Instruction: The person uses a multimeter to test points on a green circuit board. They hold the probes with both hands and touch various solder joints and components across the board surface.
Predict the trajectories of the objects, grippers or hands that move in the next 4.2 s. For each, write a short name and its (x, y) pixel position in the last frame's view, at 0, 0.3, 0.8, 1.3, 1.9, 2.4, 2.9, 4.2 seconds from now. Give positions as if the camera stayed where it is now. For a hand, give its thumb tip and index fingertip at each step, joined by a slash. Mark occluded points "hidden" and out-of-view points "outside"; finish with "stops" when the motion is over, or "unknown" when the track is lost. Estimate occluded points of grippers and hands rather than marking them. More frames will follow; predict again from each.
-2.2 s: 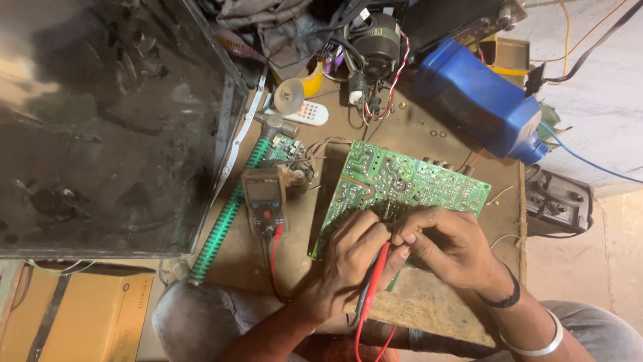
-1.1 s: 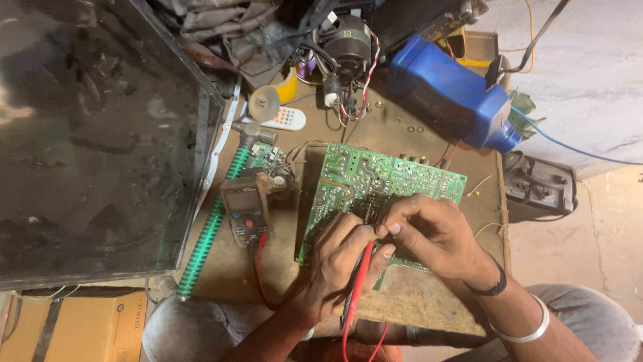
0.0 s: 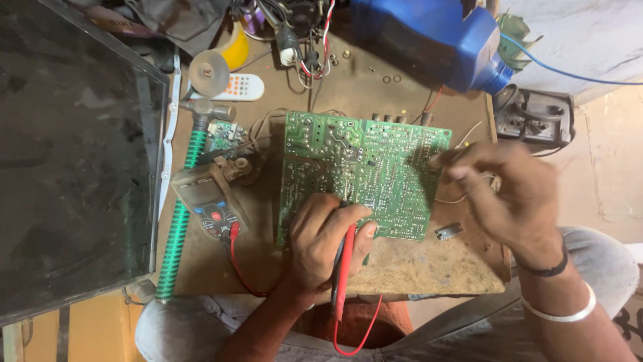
right hand: (451, 165)/(457, 166) (428, 187)/(426, 179) (423, 191)/(425, 187) (401, 191)/(400, 180) (389, 221)/(382, 210) (388, 221)/(385, 210) (390, 220)/(388, 219) (410, 170)/(413, 168)

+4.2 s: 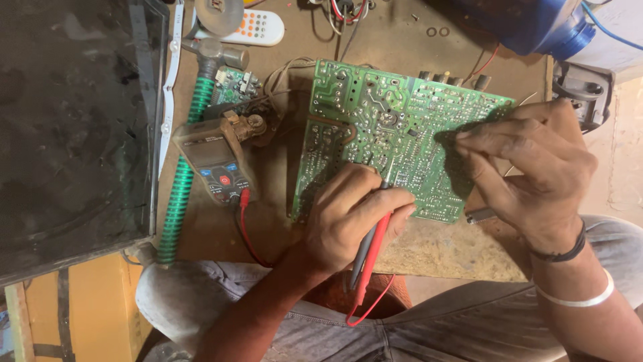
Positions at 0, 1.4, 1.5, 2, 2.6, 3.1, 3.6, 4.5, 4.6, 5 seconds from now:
red and black multimeter probes: (370, 248) (370, 247) (369, 248) (368, 246) (362, 251) (355, 246) (356, 248) (346, 244) (347, 242) (388, 270)
left hand: (408, 210)/(406, 197) (411, 212)/(405, 197) (410, 214)/(405, 197) (414, 220)/(402, 193) (403, 215)/(400, 202) (392, 207)/(390, 194) (396, 209)/(393, 195) (388, 205)/(385, 191) (388, 204)/(385, 193) (413, 232)/(420, 220)
right hand: (463, 146)/(470, 145) (463, 170)/(467, 170) (454, 169)/(459, 167) (430, 214)/(435, 203) (420, 206)/(425, 201) (443, 182)/(447, 175) (435, 167)/(436, 154) (442, 163)/(444, 154) (445, 167)/(445, 158) (430, 183)/(433, 173)

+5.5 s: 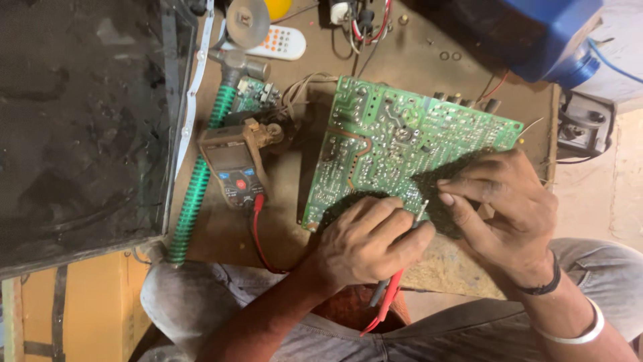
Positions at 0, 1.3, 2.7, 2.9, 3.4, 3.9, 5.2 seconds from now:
red and black multimeter probes: (393, 271) (359, 262) (369, 264) (366, 264) (366, 262) (346, 258) (354, 262)
large green circuit board: (407, 161) (413, 164) (412, 172) (414, 170) (414, 161) (415, 172) (415, 172)
small circuit board fragment: hidden (443, 183) (420, 203) (440, 204) (457, 221) (501, 184) (486, 176)
left hand: (418, 239)/(425, 222) (388, 255)/(396, 195) (407, 225)/(401, 187) (403, 231)/(395, 188) (395, 245)/(388, 200) (367, 224)/(357, 168) (380, 231)/(373, 183)
right hand: (444, 191)/(446, 182) (457, 201)/(457, 190) (434, 213)/(432, 202) (449, 205)/(454, 200) (464, 218)/(475, 220) (506, 188)/(512, 181) (496, 180)/(504, 175)

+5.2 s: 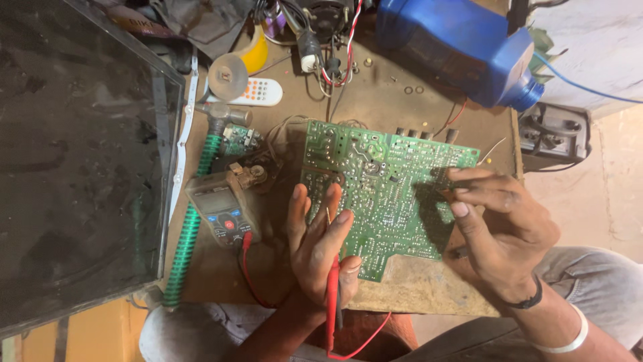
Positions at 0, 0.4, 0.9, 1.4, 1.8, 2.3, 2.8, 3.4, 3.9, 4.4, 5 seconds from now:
red and black multimeter probes: (334, 287) (333, 281) (336, 277) (335, 281) (338, 280) (342, 283) (346, 284) (351, 288) (342, 298) (347, 297) (354, 295)
small circuit board fragment: (446, 195) (390, 242) (380, 246) (384, 250) (387, 253) (394, 247) (394, 245) (397, 243) (395, 247) hidden hidden
left hand: (354, 254)/(344, 212) (356, 238)/(346, 199) (362, 232)/(352, 194) (360, 235)/(349, 194) (361, 240)/(352, 197) (365, 241)/(354, 196) (367, 237)/(363, 204) (384, 256)/(368, 212) (372, 259)/(369, 218) (372, 252)/(375, 222) (376, 247)/(376, 238)
right hand: (456, 198)/(461, 194) (395, 258)/(405, 252) (391, 249)/(388, 244) (393, 249)/(405, 243) (401, 259)/(398, 254) (401, 260)/(404, 251) (403, 252)/(405, 245) (403, 249)/(406, 244) (405, 251)/(403, 246) (398, 253)/(392, 244) (401, 256)/(395, 250)

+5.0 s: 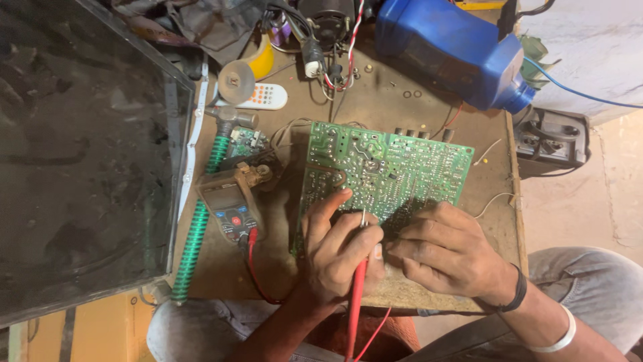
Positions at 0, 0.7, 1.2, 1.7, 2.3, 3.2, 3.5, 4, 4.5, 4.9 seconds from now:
red and black multimeter probes: (357, 288) (379, 287) (378, 284) (376, 284) (376, 287) (376, 285) (377, 286) stops
small circuit board fragment: hidden hidden hidden (389, 246) (392, 245) (421, 221) (395, 251) (397, 243) (432, 229) (417, 248)
left hand: (378, 242)/(378, 234) (381, 241)/(366, 244) stops
right hand: (403, 252)/(396, 245) (404, 250)/(401, 242) (407, 258)/(399, 254) (408, 243)/(402, 244) (411, 247)/(400, 241) (438, 221)/(435, 219) (413, 253)/(409, 248) (420, 243)/(407, 241) (452, 217)/(449, 216) (443, 244)/(435, 247)

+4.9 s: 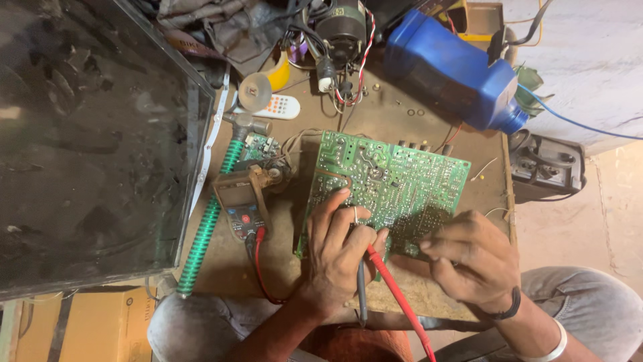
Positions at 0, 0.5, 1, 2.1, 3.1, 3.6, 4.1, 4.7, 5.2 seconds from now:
small circuit board fragment: (415, 247) hidden hidden hidden (387, 256) (387, 255) (381, 244) (543, 178) hidden
right hand: (440, 245)/(432, 247) (449, 246)/(447, 247) (408, 247)/(433, 244) (496, 249)/(502, 252) (401, 253)/(397, 251) (399, 252)/(396, 251) (396, 247)/(389, 244) (532, 241)/(536, 233) (408, 269)/(402, 250)

